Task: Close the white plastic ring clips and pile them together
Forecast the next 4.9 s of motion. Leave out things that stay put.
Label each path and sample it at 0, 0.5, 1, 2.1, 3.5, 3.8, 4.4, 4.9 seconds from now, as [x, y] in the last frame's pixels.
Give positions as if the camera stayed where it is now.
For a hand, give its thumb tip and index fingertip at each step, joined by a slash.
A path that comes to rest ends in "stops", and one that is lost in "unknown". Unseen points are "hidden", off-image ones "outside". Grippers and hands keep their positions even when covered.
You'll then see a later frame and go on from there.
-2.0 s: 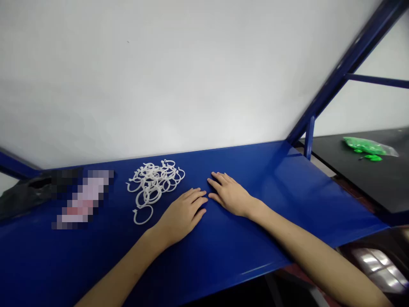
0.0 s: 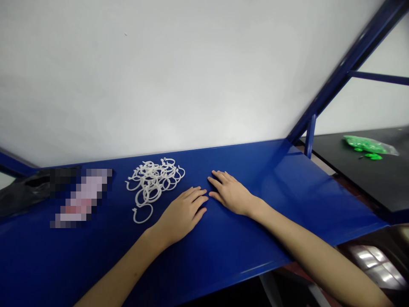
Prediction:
white plastic ring clip: hidden hidden hidden hidden [187, 185] [194, 184] [200, 194] [201, 199]
left hand: [204, 208]/[210, 199] [204, 205]/[208, 198] [172, 182]/[172, 177] [178, 190]/[179, 181] [187, 190]/[186, 190] [192, 192]/[191, 193] [195, 188]/[195, 186] [193, 195]/[197, 202]
right hand: [210, 194]/[208, 178] [209, 194]/[208, 178] [209, 194]/[208, 178] [209, 194]/[208, 179] [202, 197]/[197, 186] [204, 191]/[201, 181] [207, 193]/[203, 188] [207, 202]/[200, 204]

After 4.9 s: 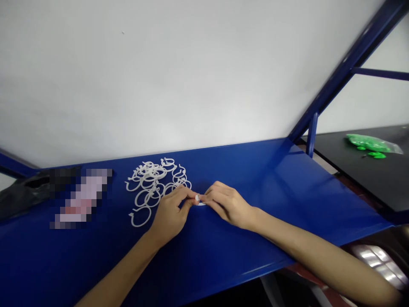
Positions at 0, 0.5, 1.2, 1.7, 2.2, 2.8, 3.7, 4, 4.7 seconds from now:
white plastic ring clip: [201, 200] [245, 169] stops
white plastic ring clip: hidden hidden [180, 186] [198, 193] [201, 190] [205, 187] [204, 185] [199, 195] [201, 201]
white plastic ring clip: hidden hidden hidden [200, 207] [204, 205] [203, 200] [190, 197] [192, 198] [192, 201]
left hand: [193, 195]/[197, 202] [177, 188]/[182, 178] [181, 183]/[182, 183] [194, 189]/[190, 185] [200, 198]/[194, 204] [194, 197]/[193, 202] [190, 190]/[188, 185] [194, 189]/[195, 190] [194, 193]/[196, 199]
right hand: [206, 203]/[200, 204] [243, 163]/[241, 162] [202, 203]/[198, 190] [204, 199]/[204, 196] [206, 191]/[204, 184] [207, 189]/[204, 183] [212, 183]/[207, 176] [206, 195]/[202, 190] [207, 200]/[200, 201]

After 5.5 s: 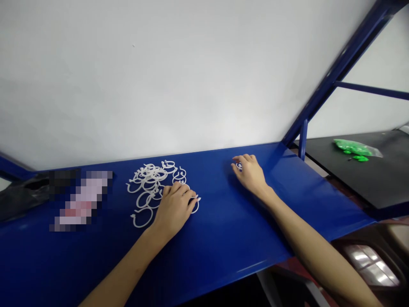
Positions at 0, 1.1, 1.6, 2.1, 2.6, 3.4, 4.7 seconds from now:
white plastic ring clip: [193, 205] [201, 199] [239, 166] stops
white plastic ring clip: hidden hidden [184, 189] [196, 192] [208, 194] [204, 198] [236, 172]
white plastic ring clip: hidden hidden hidden [190, 191] [197, 195] [189, 191] [204, 194]
left hand: [195, 197]/[195, 199] [199, 194]/[200, 197] [179, 185]/[176, 182] [187, 187]/[189, 181] [194, 190]/[192, 183] [194, 193]/[195, 200] [198, 192]/[197, 192]
right hand: [233, 164]/[233, 160] [207, 200]/[201, 203] [241, 162]/[240, 158] [202, 196]/[201, 186] [207, 188]/[205, 189] [206, 196]/[205, 202] [208, 191]/[204, 190]

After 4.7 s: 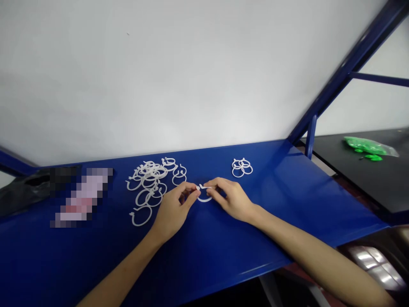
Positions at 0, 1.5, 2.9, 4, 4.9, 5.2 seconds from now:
white plastic ring clip: [204, 194] [236, 173] [236, 173] [236, 173] hidden hidden
white plastic ring clip: [179, 179] [201, 185] [232, 168] [237, 170] hidden hidden
white plastic ring clip: [180, 171] [180, 171] [180, 171] [201, 191] [223, 172] [229, 167]
left hand: [198, 191]/[197, 192] [200, 196]/[202, 197] [184, 185]/[184, 174] [194, 188]/[193, 184] [181, 180]/[179, 169] [173, 180]/[171, 174]
right hand: [208, 191]/[204, 190] [205, 191]/[204, 181] [233, 163]/[228, 162] [206, 190]/[204, 187] [224, 167]/[221, 165] [227, 164]/[227, 157]

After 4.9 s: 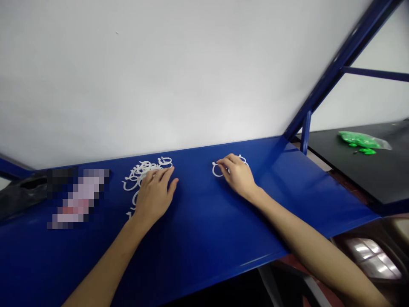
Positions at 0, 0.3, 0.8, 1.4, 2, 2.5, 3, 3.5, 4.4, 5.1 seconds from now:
white plastic ring clip: [219, 170] [225, 165] stops
white plastic ring clip: hidden [168, 169] [185, 184] [200, 185] [195, 194] [195, 196] [196, 197] [232, 165] stops
white plastic ring clip: [165, 161] [165, 161] [177, 174] [180, 176] [180, 176] [180, 176] [180, 176] [179, 177] [197, 186] [197, 194]
left hand: [177, 179]/[176, 168] [169, 179]/[168, 174] [187, 191]/[188, 192] [193, 191]/[195, 188] [193, 187]/[194, 186] [188, 188]/[193, 187] [190, 189]/[195, 189] [178, 184]/[179, 181] [191, 188]/[190, 187] [194, 189]/[194, 190]
right hand: [220, 165]/[217, 163] [223, 162]/[223, 155] [206, 183]/[202, 175] [205, 183]/[202, 179] [200, 194]/[199, 194] [200, 195]/[199, 197] [201, 196]/[196, 199] [232, 160]/[230, 154] [203, 186]/[199, 179] [200, 195]/[197, 193]

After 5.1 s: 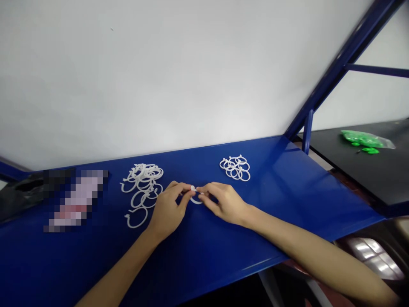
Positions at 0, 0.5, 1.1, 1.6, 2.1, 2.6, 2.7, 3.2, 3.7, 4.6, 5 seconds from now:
white plastic ring clip: [197, 196] [231, 164] [218, 169] stops
white plastic ring clip: hidden hidden [162, 184] [176, 183] [184, 186] [184, 187] [184, 186] [188, 186] [194, 191] [233, 165] hidden
left hand: [194, 190]/[195, 192] [150, 186]/[155, 178] [158, 180]/[161, 177] [170, 180]/[172, 177] [182, 186]/[183, 183] [181, 186]/[183, 178] [181, 186]/[182, 177] [184, 184]/[184, 181] [191, 187]/[188, 182] [154, 179]/[156, 171] [169, 190]/[167, 192]
right hand: [201, 197]/[197, 195] [229, 160]/[229, 151] [233, 155]/[200, 163] [231, 153]/[201, 161] [233, 155]/[202, 162] [242, 152]/[203, 162] [242, 153]/[203, 162] [222, 169]/[201, 171] [203, 193]/[197, 187] [232, 162]/[229, 158] [216, 173]/[214, 163]

